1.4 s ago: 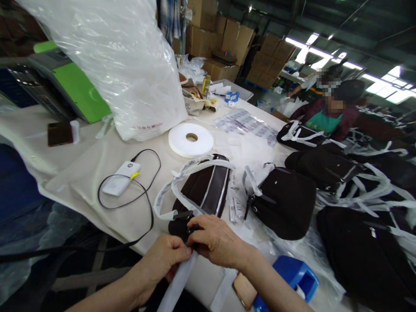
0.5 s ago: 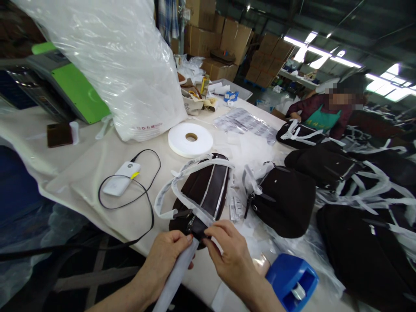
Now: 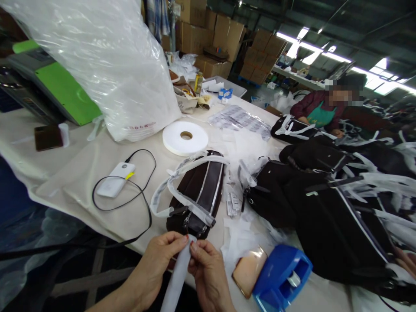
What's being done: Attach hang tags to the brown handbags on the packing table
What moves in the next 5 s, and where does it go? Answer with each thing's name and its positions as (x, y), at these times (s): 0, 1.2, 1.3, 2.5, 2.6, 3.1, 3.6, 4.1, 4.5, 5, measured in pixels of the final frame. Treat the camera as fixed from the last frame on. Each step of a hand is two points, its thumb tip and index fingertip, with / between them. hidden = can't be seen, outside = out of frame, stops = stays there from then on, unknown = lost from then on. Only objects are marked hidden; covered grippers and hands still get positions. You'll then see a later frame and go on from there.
white protective wrapping strip: (177, 277) (183, 280) (183, 280) (176, 279) (174, 279) (169, 281) (186, 243) (170, 281) (171, 278) (172, 277)
left hand: (193, 236)/(190, 249) (196, 238)/(188, 251) (195, 239)/(188, 250) (193, 248)/(190, 252) (192, 250)/(188, 252) (188, 252)/(187, 249) (186, 245)/(188, 252) (189, 244)/(185, 260) (189, 245)/(188, 259) (192, 247)/(189, 255)
right hand: (192, 245)/(193, 249) (189, 243)/(190, 252) (190, 243)/(190, 252) (196, 244)/(193, 249) (202, 247)/(196, 238) (191, 246)/(195, 251) (197, 238)/(188, 243) (269, 249)/(269, 246) (292, 309)/(287, 310) outside

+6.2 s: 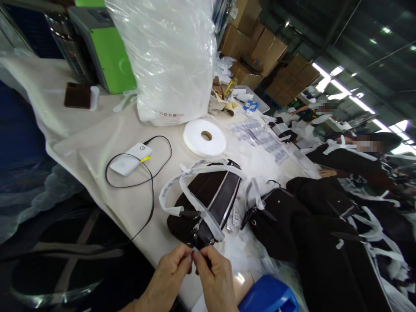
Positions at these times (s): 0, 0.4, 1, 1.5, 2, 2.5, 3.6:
white protective wrapping strip: (193, 251) (190, 258) (196, 260) (178, 296) (185, 290) (182, 292) (159, 304)
left hand: (195, 254)/(192, 268) (188, 256)/(192, 249) (193, 257)/(194, 260) (195, 263)/(193, 263) (193, 261)/(194, 261) (195, 259)/(195, 263) (190, 265)/(191, 265)
right hand: (197, 252)/(195, 268) (195, 248)/(200, 263) (198, 256)/(199, 265) (203, 260)/(202, 259) (198, 255)/(201, 257) (202, 258)/(202, 262) (197, 261)/(192, 270)

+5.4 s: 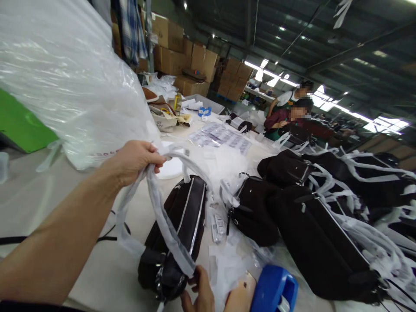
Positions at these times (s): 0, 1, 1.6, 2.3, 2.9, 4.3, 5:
brown handbag with white-wrapped handles: (177, 234) (158, 206) (164, 197) (161, 202) stops
barcode hang tag with string: hidden hidden hidden (195, 241) (198, 246) (175, 263) (189, 237)
left hand: (165, 162)/(160, 160) (167, 149)/(158, 145) (161, 214)/(173, 197) (150, 251)/(164, 229) (177, 282)/(198, 260) (179, 260)/(179, 259) (188, 239)/(198, 238)

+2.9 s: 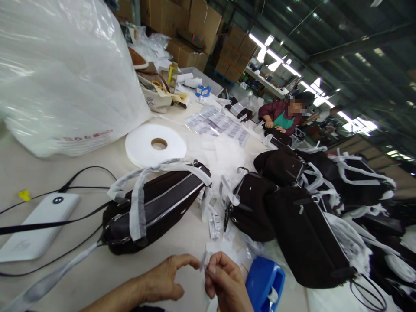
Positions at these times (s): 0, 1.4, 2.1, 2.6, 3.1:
barcode hang tag with string: (205, 263) (179, 282) (194, 251) (193, 256) (172, 287)
left hand: (179, 295)/(200, 267) (182, 275)/(182, 272) (194, 254)/(204, 251) (194, 257)/(194, 259) (188, 252)/(187, 253)
right hand: (210, 266)/(210, 270) (216, 236)/(214, 241) (201, 250)/(195, 251) (201, 254)/(195, 249) (193, 255)/(192, 250)

